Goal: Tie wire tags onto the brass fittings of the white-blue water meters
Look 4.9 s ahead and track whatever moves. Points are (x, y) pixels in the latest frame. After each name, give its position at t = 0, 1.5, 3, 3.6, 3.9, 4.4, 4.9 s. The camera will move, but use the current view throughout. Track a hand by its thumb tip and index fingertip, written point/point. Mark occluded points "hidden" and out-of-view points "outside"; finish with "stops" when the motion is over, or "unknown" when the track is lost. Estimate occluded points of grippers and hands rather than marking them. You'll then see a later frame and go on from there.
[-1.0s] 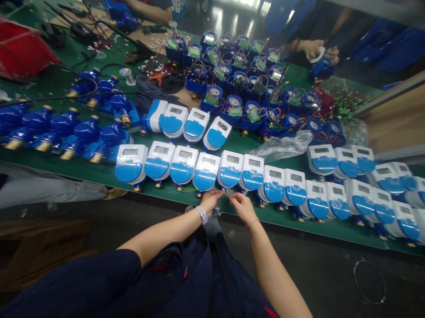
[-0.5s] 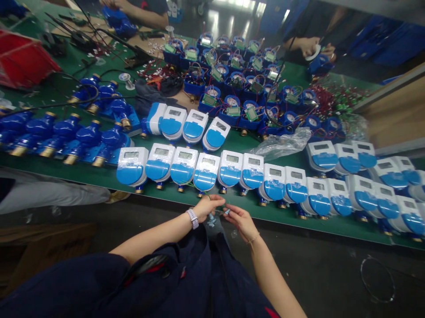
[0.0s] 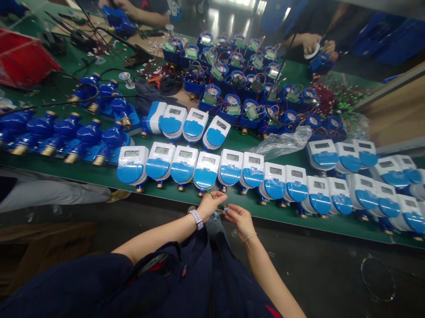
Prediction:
bundle of green wire tags: (214, 216) (214, 215) (215, 219) (212, 224) (212, 218) stops
wire seal tag: (226, 208) (226, 209) (222, 206) (224, 206) (226, 203) (227, 200) (226, 194)
left hand: (228, 196)/(225, 197) (227, 194)/(224, 196) (226, 198)/(223, 199) (227, 204)/(223, 209) (229, 200)/(225, 208) (230, 199)/(224, 204) (228, 197)/(221, 200)
right hand: (227, 209)/(227, 205) (227, 210)/(227, 206) (227, 206)/(226, 203) (226, 203)/(226, 208) (228, 198)/(229, 208) (228, 196)/(231, 206) (228, 194)/(229, 202)

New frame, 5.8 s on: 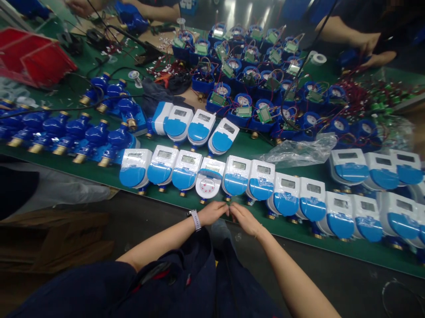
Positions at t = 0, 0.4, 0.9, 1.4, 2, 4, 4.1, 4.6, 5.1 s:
bundle of green wire tags: (214, 221) (217, 222) (217, 222) (216, 221) (217, 224) (167, 229) (169, 229) (179, 227) (182, 225)
left hand: (229, 207)/(227, 214) (231, 204)/(226, 208) (231, 205)/(225, 210) (231, 202)/(226, 207) (227, 198)/(226, 206) (174, 199)/(178, 204) (176, 200)/(180, 204) (187, 199)/(193, 202) (191, 199)/(195, 200)
right hand: (230, 206)/(230, 216) (232, 199)/(234, 210) (231, 198)/(235, 209) (231, 197)/(233, 208) (230, 198)/(231, 208) unknown

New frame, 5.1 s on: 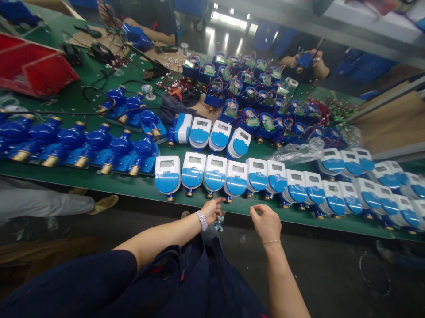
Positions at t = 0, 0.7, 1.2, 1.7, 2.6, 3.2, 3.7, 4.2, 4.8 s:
wire seal tag: hidden (231, 211) (237, 217) (235, 214) (234, 212) (236, 219) (226, 225) (226, 220) (226, 219)
left hand: (222, 199)/(225, 199) (231, 198)/(227, 198) (229, 199)/(228, 198) (228, 198)/(228, 198) (229, 197)/(227, 196) (230, 203)/(226, 205) (232, 213)/(227, 214) stops
right hand: (253, 207)/(253, 211) (236, 198)/(234, 200) (257, 208)/(255, 212) (251, 205)/(250, 209) (242, 200)/(241, 204) (237, 214)/(236, 217) (227, 227)/(224, 219) (226, 222)/(228, 219) (228, 221)/(229, 217)

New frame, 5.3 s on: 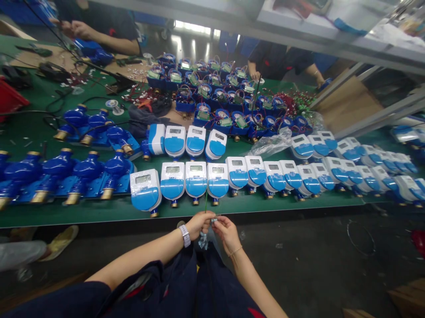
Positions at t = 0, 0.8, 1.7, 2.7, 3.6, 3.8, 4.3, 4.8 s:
bundle of green wire tags: (203, 238) (201, 237) (200, 230) hidden (201, 223) stops
wire seal tag: (214, 221) (215, 214) (217, 203) stops
left hand: (217, 214)/(213, 218) (214, 212)/(209, 216) (218, 207)/(213, 213) (219, 203)/(214, 209) (217, 202)/(213, 209) (218, 203)/(212, 211) (218, 201)/(215, 206) (218, 204)/(213, 207)
right hand: (215, 222)/(217, 219) (216, 217)/(217, 213) (217, 205)/(218, 214) (218, 198)/(219, 210) (217, 203)/(218, 212) stops

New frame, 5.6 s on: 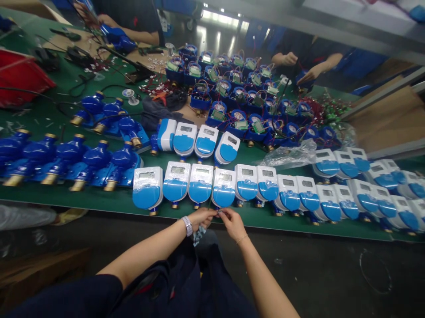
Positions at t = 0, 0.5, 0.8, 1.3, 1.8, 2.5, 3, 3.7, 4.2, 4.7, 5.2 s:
bundle of green wire tags: (199, 233) (207, 234) (195, 236) (171, 240) (151, 239) (161, 242) (167, 236) (181, 225) (170, 236) (162, 238) (162, 237)
wire seal tag: hidden hidden hidden hidden (155, 252) (209, 230) (209, 223) (200, 209) (196, 225) (214, 211) (210, 210)
left hand: (221, 210)/(216, 215) (222, 211)/(217, 211) (219, 211)/(216, 211) (179, 207)/(179, 214) (156, 204)/(161, 208) (168, 212)/(171, 216) (176, 210)/(179, 212) (194, 204)/(195, 201) (192, 214)/(189, 216) (187, 218)/(183, 221) (186, 219)/(182, 222)
right hand: (221, 211)/(218, 211) (222, 210)/(221, 212) (221, 207)/(220, 213) (182, 237)/(180, 229) (156, 250)/(163, 245) (211, 222)/(216, 226) (210, 217)/(214, 221) (200, 205)/(201, 209) (196, 228)/(196, 228) (219, 210)/(210, 208) (215, 209)/(210, 210)

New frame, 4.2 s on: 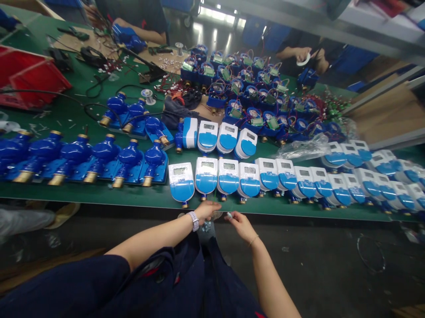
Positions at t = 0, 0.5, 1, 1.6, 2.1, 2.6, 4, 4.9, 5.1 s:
bundle of green wire tags: (207, 225) (201, 227) (200, 227) (200, 228) (210, 227) (212, 217) stops
wire seal tag: (228, 215) (244, 201) (240, 201) (242, 202) (224, 214) stops
right hand: (229, 217)/(228, 218) (248, 200)/(239, 199) (242, 200)/(238, 201) (238, 206)/(238, 205) (227, 217)/(224, 209) (226, 217)/(228, 213) (223, 215)/(224, 210) stops

